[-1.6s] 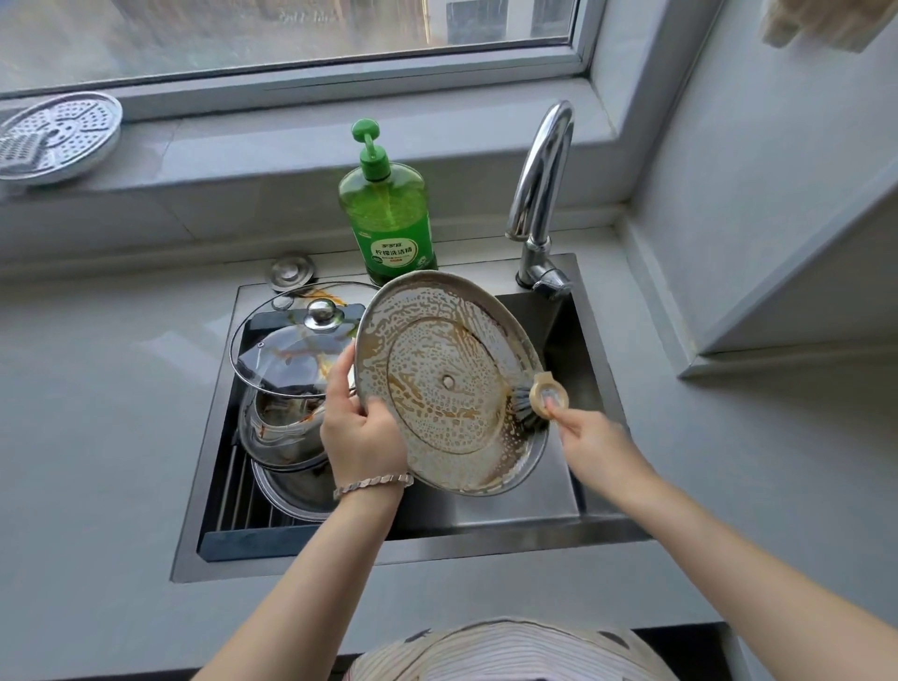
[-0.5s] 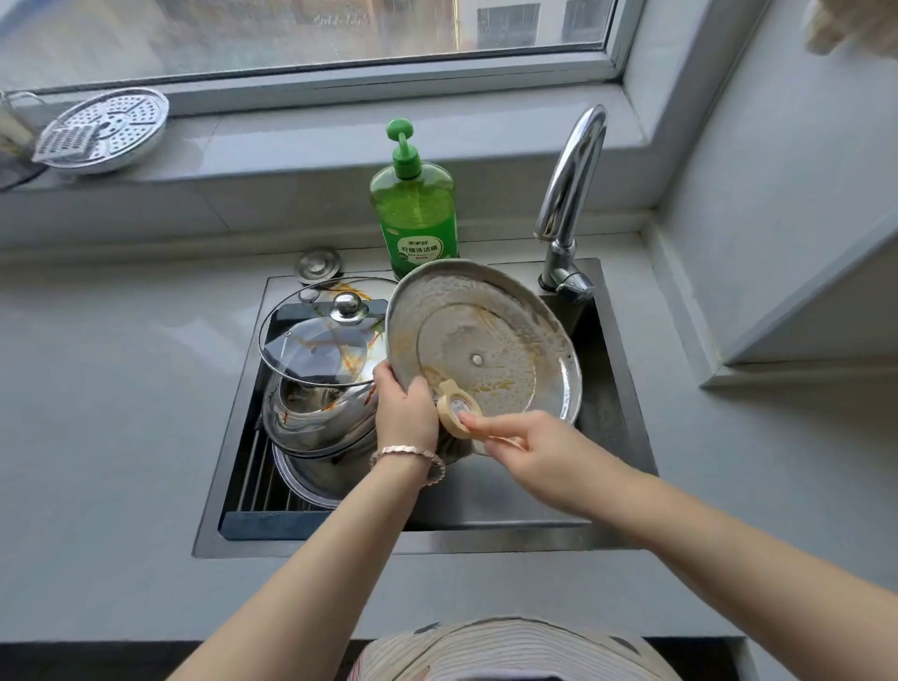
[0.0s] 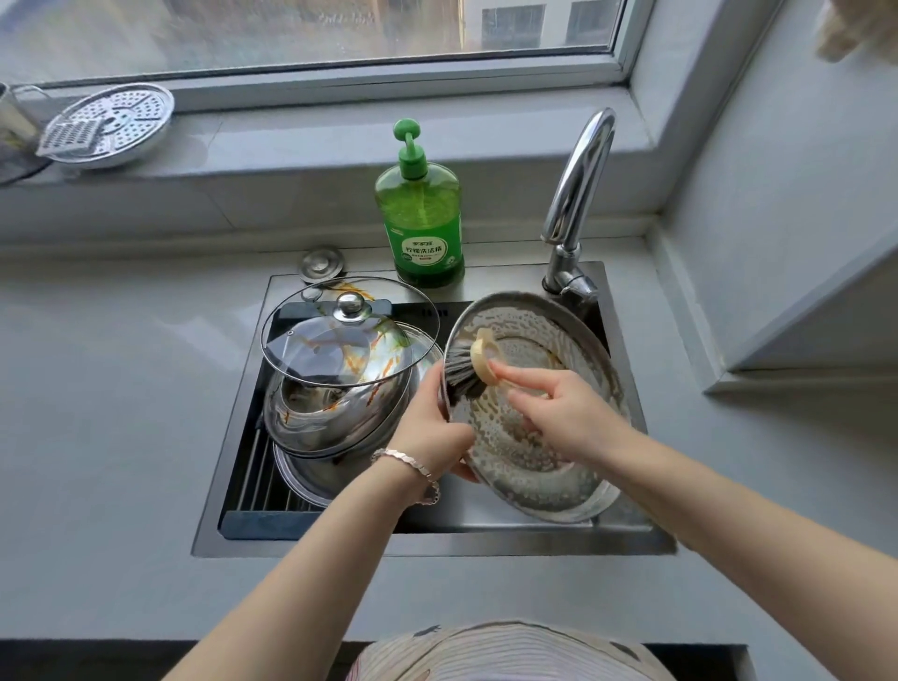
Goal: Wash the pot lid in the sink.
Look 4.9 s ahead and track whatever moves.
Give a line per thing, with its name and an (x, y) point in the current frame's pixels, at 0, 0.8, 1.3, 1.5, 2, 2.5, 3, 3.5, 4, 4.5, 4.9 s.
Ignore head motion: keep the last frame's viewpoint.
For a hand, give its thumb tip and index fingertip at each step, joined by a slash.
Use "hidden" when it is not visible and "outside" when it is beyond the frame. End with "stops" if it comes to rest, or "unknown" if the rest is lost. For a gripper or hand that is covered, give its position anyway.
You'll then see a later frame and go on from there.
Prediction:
round stainless steel lid: (533, 407) (523, 433) (523, 450) (510, 442) (505, 449) stops
glass pot lid with metal knob: (351, 331) (351, 331) (351, 331) (351, 331) (351, 331) (351, 331) (351, 331) (351, 331) (348, 328) (343, 303) (449, 364)
dish brush with cream handle: (481, 362) (581, 370) (569, 375) (553, 369) (460, 238) (442, 198) (433, 192) (453, 257) (497, 341) (526, 345) (544, 345)
left hand: (474, 432)/(477, 371) (473, 415)/(471, 407) (500, 423)/(476, 412) (498, 396)/(493, 396) (408, 132)/(405, 109) (425, 110)/(434, 147) (425, 123)/(429, 158) (356, 217)/(340, 197) (289, 346)/(315, 351) (263, 320)/(283, 330) (344, 340)/(380, 353)
right hand: (506, 385)/(480, 353) (592, 383)/(579, 362) (577, 395)/(565, 369) (563, 391)/(552, 364) (466, 257)/(462, 236) (443, 209)/(436, 198) (434, 205)/(428, 190) (463, 268)/(455, 249) (503, 355)/(498, 339) (537, 361)/(530, 340) (556, 367)/(548, 337)

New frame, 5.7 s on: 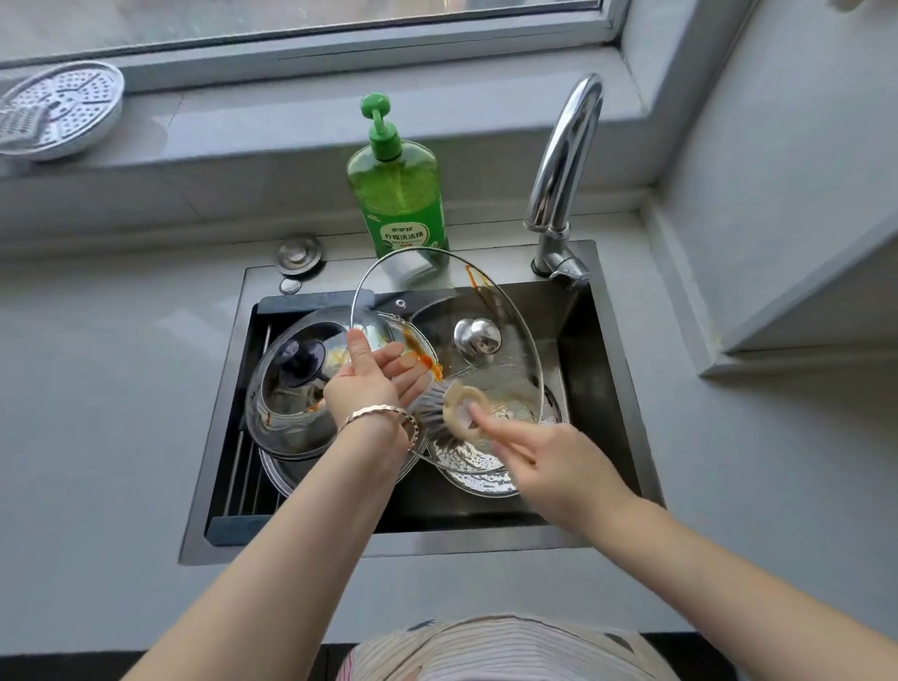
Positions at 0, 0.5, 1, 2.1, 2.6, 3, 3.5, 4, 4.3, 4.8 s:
glass pot lid with metal knob: (448, 359) (452, 387) (451, 399) (466, 402) (466, 405) (458, 398) (456, 395) (483, 377) (490, 415) (450, 403)
dish brush with cream handle: (460, 411) (439, 403) (470, 357) (509, 311) (518, 293) (513, 297) (530, 320) (560, 354) (544, 341) (507, 384)
left hand: (353, 325)/(403, 347) (361, 339)/(412, 361) (396, 329)/(438, 372) (475, 363)/(475, 379) (460, 374)/(467, 386) (449, 374)/(456, 378) (437, 370)/(444, 377) (477, 395)/(477, 388) (466, 376)/(474, 371) (437, 410)/(435, 368)
right hand: (490, 440)/(464, 404) (470, 430)/(436, 395) (492, 387)/(468, 350) (522, 341)/(511, 303) (529, 321)/(515, 282) (526, 326)/(516, 287) (539, 347)/(531, 315) (517, 348)/(523, 371) (509, 390)/(522, 385) (531, 402)/(521, 373)

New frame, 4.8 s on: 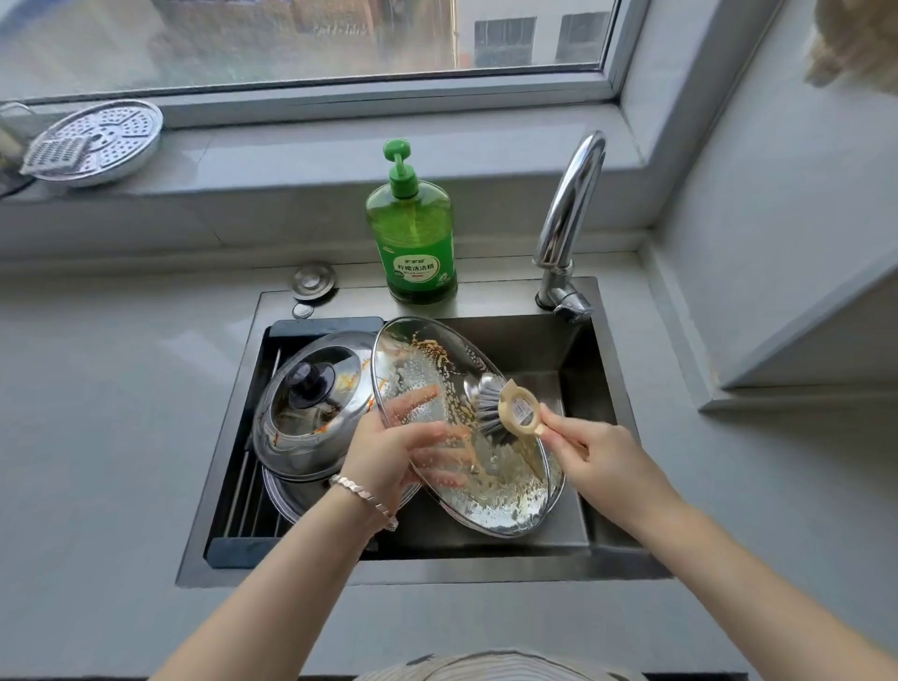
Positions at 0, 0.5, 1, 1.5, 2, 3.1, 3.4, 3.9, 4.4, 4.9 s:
glass pot lid with metal knob: (462, 425) (453, 414) (473, 430) (488, 437) (476, 440) (472, 453) (467, 447) (476, 446) (474, 445) (492, 424)
dish brush with cream handle: (514, 410) (513, 372) (531, 370) (495, 342) (487, 374) (474, 342) (482, 351) (533, 348) (534, 363) (557, 355)
left hand: (447, 433)/(445, 392) (453, 433)/(453, 384) (457, 445)/(459, 396) (469, 455)/(474, 401) (456, 460)/(464, 412) (455, 484)/(471, 426) (452, 484)/(465, 420) (455, 481)/(468, 415) (448, 475)/(455, 411) (493, 487)/(481, 427)
right hand: (537, 428)/(527, 400) (539, 380)/(527, 370) (550, 378)/(549, 413) (514, 362)/(491, 337) (512, 396)/(486, 368) (503, 369)/(482, 332) (511, 377)/(492, 338) (550, 371)/(532, 341) (548, 381)/(534, 357) (513, 391)/(538, 402)

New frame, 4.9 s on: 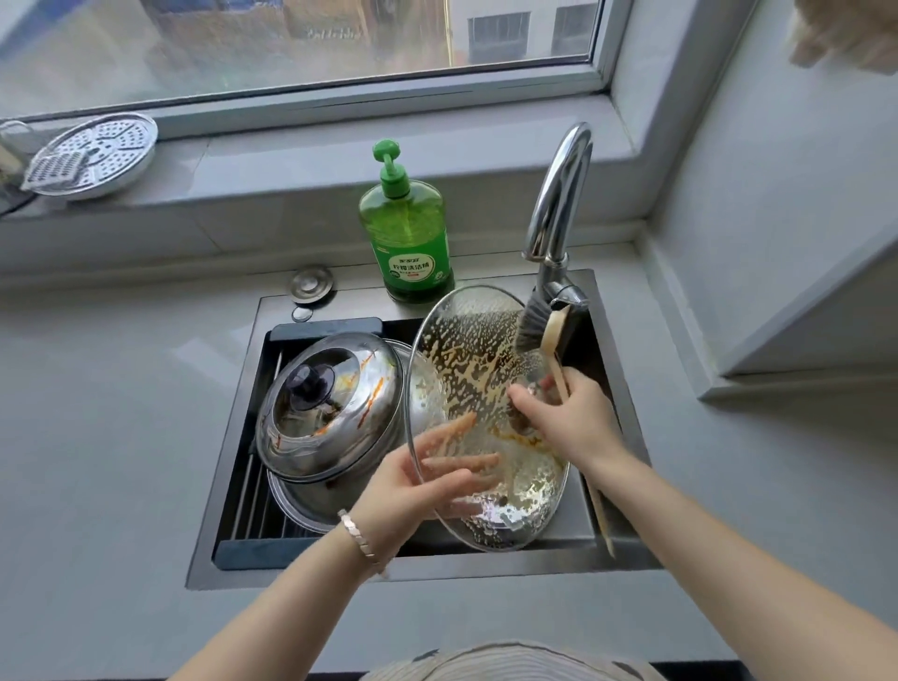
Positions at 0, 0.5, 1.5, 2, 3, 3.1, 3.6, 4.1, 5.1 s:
glass pot lid with metal knob: (487, 418) (468, 464) (471, 444) (471, 448) (421, 376) (420, 377) (513, 416) (550, 400) (489, 433)
dish brush with cream handle: (550, 348) (504, 388) (513, 330) (428, 351) (540, 409) (514, 413) (650, 403) (667, 367) (536, 346)
left hand: (487, 480)/(476, 422) (424, 448)/(439, 420) (448, 465)/(449, 412) (443, 464)/(449, 417) (397, 387)/(389, 355) (396, 384)/(387, 355) (443, 419)/(452, 405) (503, 512)/(490, 420) (388, 394)/(411, 414)
right hand: (508, 386)/(533, 395) (517, 404)/(519, 370) (529, 348)/(509, 330) (458, 375)/(429, 361) (554, 434)/(536, 410) (539, 448)/(518, 420) (600, 393)/(603, 398) (596, 385)/(603, 377) (548, 367)/(553, 324)

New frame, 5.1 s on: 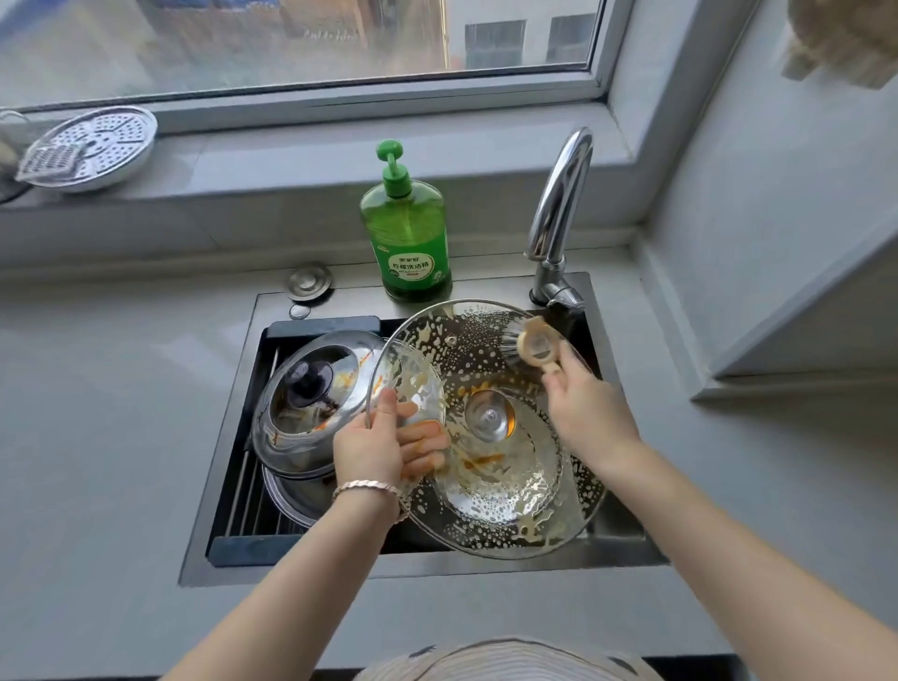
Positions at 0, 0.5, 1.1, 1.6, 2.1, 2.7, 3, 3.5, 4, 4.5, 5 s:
glass pot lid with metal knob: (490, 428) (507, 459) (504, 465) (483, 457) (468, 448) (460, 433) (447, 419) (457, 426) (442, 419) (482, 415) (495, 490)
dish brush with cream handle: (536, 344) (456, 383) (461, 389) (544, 364) (507, 419) (525, 399) (526, 434) (494, 428) (618, 400) (599, 419) (570, 334)
left hand: (390, 389)/(412, 409) (451, 430)/(444, 430) (450, 442)/(444, 435) (428, 433)/(425, 431) (417, 429)/(408, 422) (407, 414)/(405, 416) (397, 406)/(395, 408) (400, 421)/(399, 420) (380, 427)/(376, 426) (415, 442)/(417, 447) (410, 475)/(442, 407)
right hand: (548, 365)/(553, 323) (484, 414)/(450, 379) (486, 423)/(457, 382) (557, 390)/(538, 353) (532, 442)/(510, 403) (546, 425)/(521, 386) (543, 455)/(522, 415) (523, 457)/(495, 413) (588, 408)/(609, 379) (558, 416)/(561, 410) (571, 367)/(568, 336)

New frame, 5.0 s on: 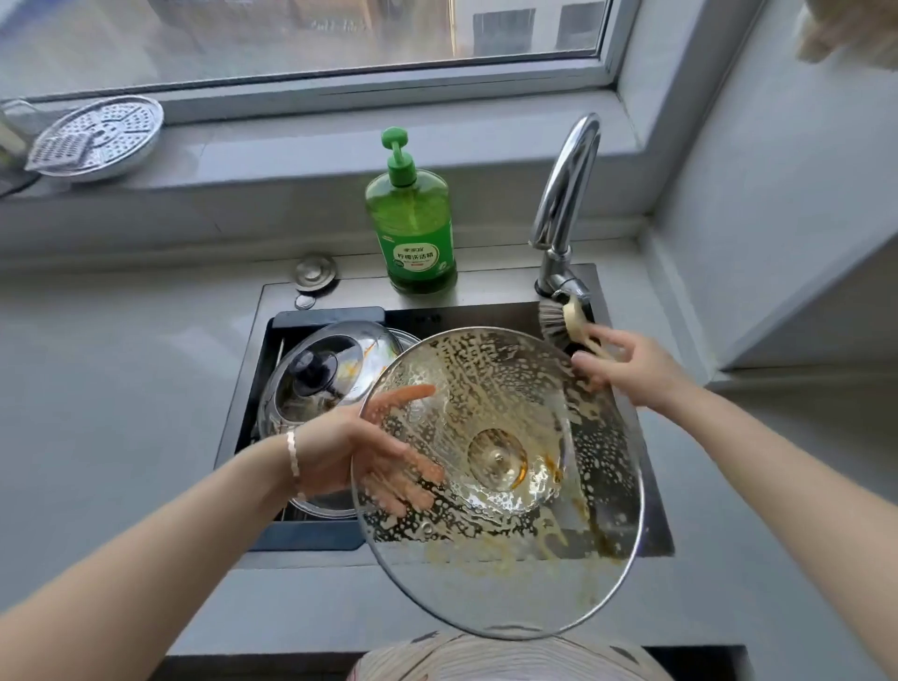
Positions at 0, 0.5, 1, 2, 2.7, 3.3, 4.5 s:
glass pot lid with metal knob: (497, 479) (482, 449) (518, 472) (491, 447) (464, 411) (450, 402) (437, 409)
dish brush with cream handle: (574, 324) (547, 355) (483, 355) (526, 404) (564, 377) (523, 428) (516, 451)
left hand: (412, 462)/(445, 396) (428, 492)/(427, 396) (453, 509)/(457, 414) (438, 493)/(440, 398) (431, 474)/(412, 375) (414, 462)/(401, 368) (392, 451)/(378, 371)
right hand: (575, 357)/(572, 326) (567, 379)/(541, 352) (512, 386)/(490, 352) (552, 436)/(524, 402) (583, 403)/(561, 378) (551, 452)/(520, 428) (547, 470)/(515, 452)

